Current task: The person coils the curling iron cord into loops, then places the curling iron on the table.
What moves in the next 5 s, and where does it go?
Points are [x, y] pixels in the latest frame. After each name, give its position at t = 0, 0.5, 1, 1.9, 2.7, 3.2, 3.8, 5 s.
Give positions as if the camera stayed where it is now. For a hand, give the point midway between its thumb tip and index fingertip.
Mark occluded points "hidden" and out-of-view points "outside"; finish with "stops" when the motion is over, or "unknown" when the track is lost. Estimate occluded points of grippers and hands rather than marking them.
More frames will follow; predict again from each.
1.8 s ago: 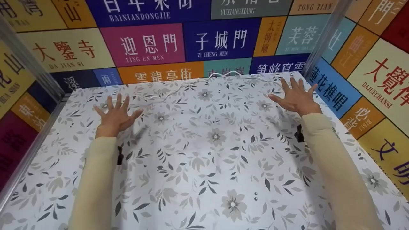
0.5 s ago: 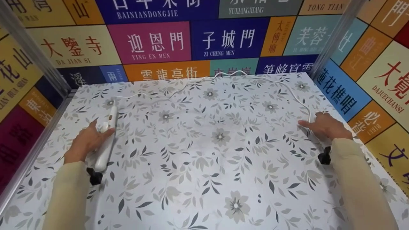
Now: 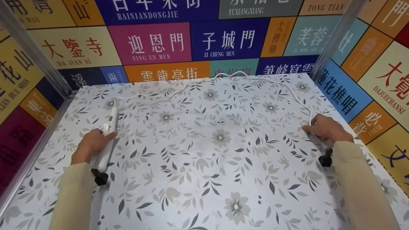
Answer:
white curling iron with cord: [107, 136] [107, 134] [117, 127] [146, 115] [170, 109] [174, 110] [177, 110] [198, 137]
left hand: [114, 130] [115, 129] [125, 123] [153, 113] [177, 109] [182, 110] [185, 111] [200, 141]
right hand: [309, 125] [309, 122] [310, 111] [309, 106] [267, 99] [232, 101] [220, 113] [233, 122]

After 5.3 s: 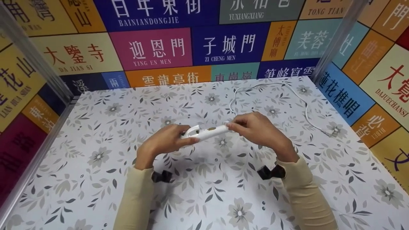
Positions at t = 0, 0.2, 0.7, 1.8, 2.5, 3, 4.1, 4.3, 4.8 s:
white curling iron with cord: [194, 135] [191, 129] [188, 124] [199, 142] [189, 130] [185, 123] [196, 136] [198, 139] [199, 140]
left hand: [199, 138] [195, 132] [194, 126] [202, 145] [191, 132] [189, 125] [199, 140] [201, 142] [202, 141]
right hand: [233, 127] [230, 126] [237, 131] [236, 126] [224, 123] [224, 128] [236, 121] stops

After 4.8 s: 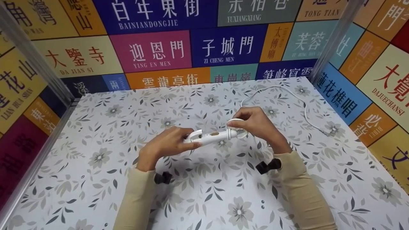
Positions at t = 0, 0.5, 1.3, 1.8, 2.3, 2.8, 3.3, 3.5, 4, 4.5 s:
white curling iron with cord: [199, 139] [195, 132] [188, 125] [194, 135] [200, 142] [199, 139] [193, 127] [192, 125] [187, 121] [191, 124]
left hand: [201, 141] [197, 131] [191, 124] [197, 135] [202, 143] [202, 139] [196, 127] [195, 124] [192, 120] [195, 124]
right hand: [233, 121] [227, 122] [232, 129] [234, 122] [231, 127] [227, 125] [224, 118] [222, 118] [223, 121] [228, 121]

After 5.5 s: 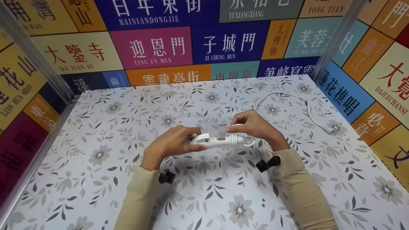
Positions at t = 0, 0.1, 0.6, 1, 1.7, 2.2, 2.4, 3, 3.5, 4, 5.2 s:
white curling iron with cord: [204, 142] [204, 141] [200, 132] [194, 125] [194, 121] [196, 124] [196, 124] [203, 136] [204, 140] [199, 129] [192, 119]
left hand: [207, 142] [206, 141] [202, 133] [198, 123] [198, 119] [200, 122] [201, 123] [206, 136] [207, 140] [201, 130] [197, 118]
right hand: [233, 128] [232, 127] [229, 120] [225, 118] [229, 122] [230, 125] [230, 126] [234, 120] [231, 124] [226, 118] [228, 117]

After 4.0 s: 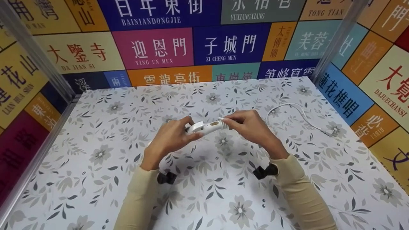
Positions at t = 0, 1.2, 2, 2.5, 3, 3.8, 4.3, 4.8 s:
white curling iron with cord: [200, 129] [193, 119] [204, 141] [204, 140] [202, 134] [199, 128] [198, 123] [196, 120]
left hand: [202, 130] [198, 118] [205, 142] [207, 141] [204, 135] [201, 127] [201, 121] [202, 118]
right hand: [227, 118] [229, 118] [232, 127] [231, 126] [228, 122] stops

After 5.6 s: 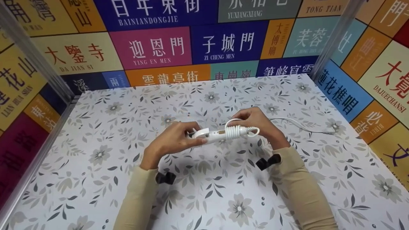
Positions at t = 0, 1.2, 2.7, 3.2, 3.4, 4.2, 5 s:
white curling iron with cord: [204, 137] [200, 128] [197, 121] [202, 129] [203, 134] [205, 141] [201, 130]
left hand: [208, 136] [202, 127] [201, 119] [205, 128] [207, 133] [209, 141] [204, 127]
right hand: [233, 121] [224, 117] [224, 124] [232, 123] [232, 123] [229, 124] [226, 119]

